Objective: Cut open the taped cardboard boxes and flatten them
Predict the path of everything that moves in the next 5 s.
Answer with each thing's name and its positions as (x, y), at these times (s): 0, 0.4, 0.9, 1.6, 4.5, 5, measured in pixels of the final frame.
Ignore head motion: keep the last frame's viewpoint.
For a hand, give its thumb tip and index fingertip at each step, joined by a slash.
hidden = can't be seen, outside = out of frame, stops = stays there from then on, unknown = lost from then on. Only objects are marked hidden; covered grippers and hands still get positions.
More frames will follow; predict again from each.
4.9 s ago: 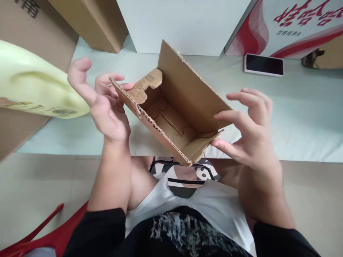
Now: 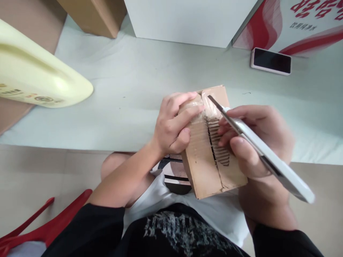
small cardboard box with torn corrugated patch: (212, 143) (211, 144) (210, 144) (210, 144) (204, 105) (207, 74)

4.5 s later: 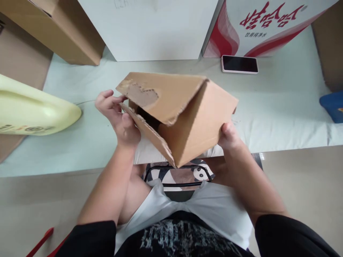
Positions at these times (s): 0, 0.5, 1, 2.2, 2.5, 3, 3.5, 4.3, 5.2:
small cardboard box with torn corrugated patch: (180, 114) (180, 87) (176, 86) (158, 108) (147, 100) (161, 99) (188, 70) (309, 36) (309, 36)
right hand: (223, 125)/(201, 116) (203, 118)/(212, 109) (205, 110)/(215, 96) (216, 114)/(205, 106) (204, 116)/(204, 107) (210, 109)/(218, 99) (242, 106)/(239, 108) outside (95, 67)/(83, 63)

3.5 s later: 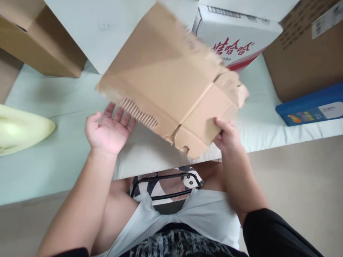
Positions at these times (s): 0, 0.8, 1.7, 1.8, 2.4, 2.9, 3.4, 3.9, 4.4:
small cardboard box with torn corrugated patch: (171, 86) (258, 65) (258, 65) (258, 65) (258, 65) (258, 65) (258, 65) hidden hidden
small cardboard box with shiny taped seam: (46, 41) (46, 41) (46, 41) (27, 25) (49, 51) (133, 140) (135, 134) (140, 127) (139, 129)
left hand: (101, 109)/(112, 106) (110, 108)/(121, 111) (61, 115)/(79, 119) (48, 117)/(73, 122) outside/(6, 157) (82, 113)/(71, 104) (75, 131)/(47, 118) (86, 129)/(55, 106) (88, 142)/(71, 108)
right hand: (216, 118)/(216, 119) (294, 77)/(300, 74) (77, 83)/(64, 78) (26, 58)/(16, 54) (44, 73)/(38, 81) (174, 173)/(162, 189) (169, 159)/(172, 147) (167, 145)/(165, 123) (174, 143)/(168, 128)

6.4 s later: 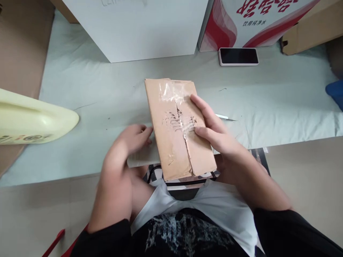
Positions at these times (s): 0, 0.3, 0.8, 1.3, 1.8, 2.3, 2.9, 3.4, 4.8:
small cardboard box with shiny taped seam: (180, 128) (165, 139) (165, 144) (172, 147) (185, 155) stops
white utility knife: (224, 117) (224, 117) (209, 112) (251, 87) (263, 107) (231, 147) (217, 147) (212, 152) (238, 166)
left hand: (157, 128)/(152, 135) (130, 124)/(124, 102) (142, 127)/(143, 107) (149, 127)/(152, 109) (164, 135)/(169, 117) (167, 137)/(171, 117) (166, 136)/(172, 118) (165, 135)/(170, 117) (168, 137)/(172, 117)
right hand: (192, 130)/(187, 96) (180, 142)/(175, 105) (210, 116)/(208, 110) (240, 90)/(243, 86) (269, 106)/(260, 101) (199, 141)/(202, 133) (189, 138)/(191, 135) (187, 141)/(186, 140) (199, 153)/(202, 152)

